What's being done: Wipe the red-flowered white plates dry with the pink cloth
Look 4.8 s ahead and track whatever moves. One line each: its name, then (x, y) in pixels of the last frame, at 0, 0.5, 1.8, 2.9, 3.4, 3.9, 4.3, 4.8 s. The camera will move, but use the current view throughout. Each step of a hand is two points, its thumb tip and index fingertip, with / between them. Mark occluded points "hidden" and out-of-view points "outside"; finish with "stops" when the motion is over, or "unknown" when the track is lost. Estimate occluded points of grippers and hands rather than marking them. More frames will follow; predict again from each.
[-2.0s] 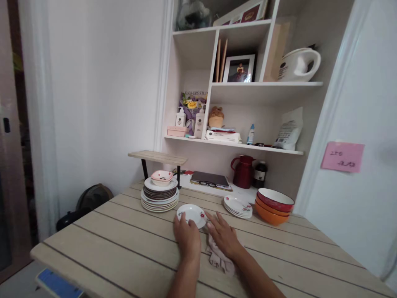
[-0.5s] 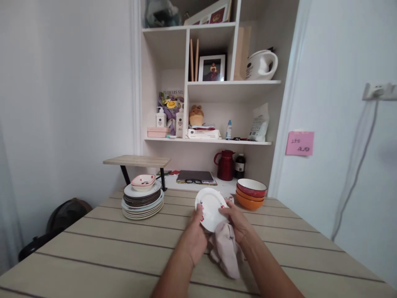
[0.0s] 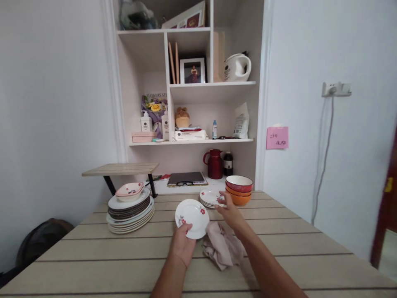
small white plate with red flowers: (192, 219) (185, 227) (197, 229) (197, 231) (195, 230) (193, 230) (196, 232) (193, 230)
pink cloth: (222, 246) (216, 240) hidden (194, 223) (193, 241) (200, 232) (195, 222) (192, 240)
left hand: (194, 227)/(192, 213) (186, 229)/(181, 217) (186, 217)/(198, 215) (183, 218)/(197, 215) (181, 218)/(198, 218) (181, 218)/(197, 215) (181, 217)/(197, 214) (177, 219)/(194, 217)
right hand: (215, 207)/(217, 196) (220, 243)/(210, 240) unknown

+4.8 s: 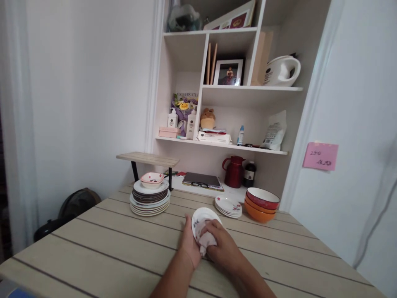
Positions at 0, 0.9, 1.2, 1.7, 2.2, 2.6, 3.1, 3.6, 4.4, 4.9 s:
pink cloth: (206, 238) (206, 232) (215, 229) (206, 233) (209, 252) (209, 235) (208, 254) (216, 233) (213, 240) (217, 228)
left hand: (192, 214)/(209, 217) (199, 214)/(214, 221) (199, 214)/(214, 216) (199, 213)/(215, 221) (198, 214)/(212, 221) (201, 215)/(213, 221) (201, 216)/(215, 224) (201, 214)/(213, 216) (197, 216)/(208, 215) (199, 216)/(208, 215)
right hand: (214, 250)/(200, 238) (213, 245)/(200, 229) (221, 240)/(212, 227) (213, 244)/(200, 225) (215, 255)/(205, 241) (216, 243)/(204, 225) (217, 261)/(204, 244) (223, 240)/(213, 224) (221, 246)/(209, 226) (222, 237)/(214, 217)

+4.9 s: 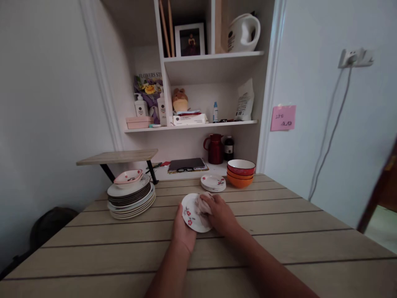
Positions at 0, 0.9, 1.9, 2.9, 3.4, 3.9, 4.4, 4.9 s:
small white plate with red flowers: (197, 213) (197, 213) (199, 212) (194, 209) (197, 212) (198, 209) (190, 209) (188, 209)
pink cloth: (205, 208) (199, 217) (198, 205) (199, 218) (200, 204) (191, 220) (196, 220) (194, 217)
left hand: (185, 203)/(194, 198) (185, 202)/(198, 201) (187, 200)/(200, 199) (179, 203)/(192, 199) (181, 201)/(196, 197) (179, 201)/(198, 202) (174, 202)/(191, 200) (174, 202)/(189, 199)
right hand: (210, 215)/(201, 198) (203, 226)/(193, 213) (203, 209)/(195, 203) (202, 219)/(194, 210) (206, 209)/(197, 200) (195, 220)/(186, 213) (203, 220)/(193, 213) (201, 218)/(192, 211)

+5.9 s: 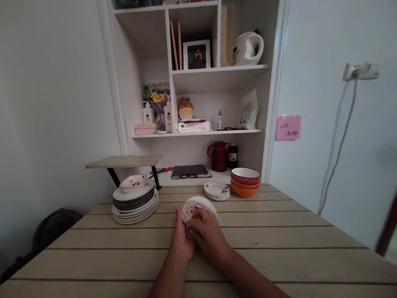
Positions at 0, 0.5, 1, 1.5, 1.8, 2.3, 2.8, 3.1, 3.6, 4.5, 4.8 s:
pink cloth: (192, 218) (202, 223) (194, 211) (192, 223) (204, 211) (197, 211) (193, 228) (200, 212) (195, 222) (204, 216) (197, 239)
right hand: (193, 233)/(185, 230) (204, 229)/(200, 212) (201, 219)/(190, 211) (200, 233)/(189, 227) (210, 223)/(201, 213) (204, 220)/(194, 214) (199, 238)/(191, 235) (208, 221)/(197, 213) (201, 226)/(191, 220) (211, 223)/(202, 217) (203, 246)/(196, 244)

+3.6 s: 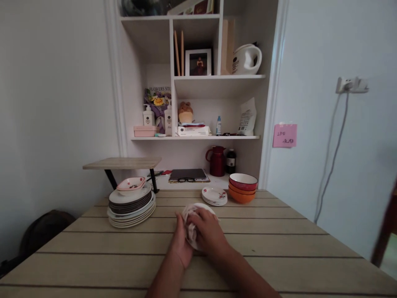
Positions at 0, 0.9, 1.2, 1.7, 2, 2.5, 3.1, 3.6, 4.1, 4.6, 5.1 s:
pink cloth: (192, 227) (202, 220) (194, 244) (204, 224) (193, 237) (204, 231) (198, 216) (192, 224) (195, 232) (205, 217) (191, 225)
left hand: (184, 212)/(201, 213) (183, 212)/(198, 210) (181, 212)/(201, 214) (179, 213)/(194, 210) (183, 213)/(201, 214) (181, 213)/(197, 212) (184, 212)/(198, 209) (184, 213)/(200, 213) (180, 213)/(198, 214) (181, 213)/(197, 211) (183, 213)/(200, 213)
right hand: (198, 231)/(188, 225) (209, 228)/(200, 222) (200, 252)/(193, 250) (210, 231)/(202, 228) (198, 242)/(190, 241) (212, 239)/(203, 235) (206, 224)/(196, 216) (195, 230)/(185, 217) (202, 241)/(191, 231) (209, 224)/(201, 216) (198, 232)/(188, 225)

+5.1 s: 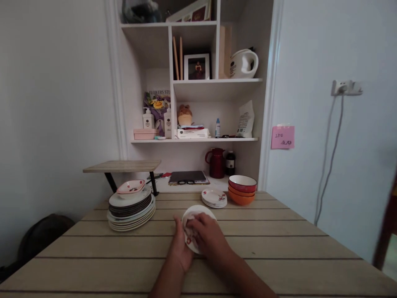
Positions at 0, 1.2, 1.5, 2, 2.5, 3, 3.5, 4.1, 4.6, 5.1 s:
small white plate with red flowers: (199, 228) (200, 229) (203, 228) (200, 228) (199, 228) (202, 230) (199, 227) (195, 226) (196, 224) (216, 215)
pink cloth: (192, 228) (206, 235) (195, 237) (204, 252) (211, 220) (200, 225) (218, 220) (197, 228) (216, 238) (234, 236)
left hand: (183, 216)/(200, 216) (182, 216)/(201, 214) (184, 216)/(203, 218) (181, 216)/(201, 217) (182, 216)/(198, 213) (184, 215)/(203, 215) (182, 215)/(196, 214) (180, 215)/(195, 213) (180, 216)/(192, 213) (188, 222)/(182, 205)
right hand: (198, 235)/(188, 228) (210, 244)/(205, 237) (200, 242)/(190, 236) (207, 254)/(199, 247) (212, 227)/(208, 218) (207, 234)/(195, 223) (223, 224)/(214, 210) (207, 241)/(195, 228) (211, 217)/(208, 208) (223, 218)/(220, 210)

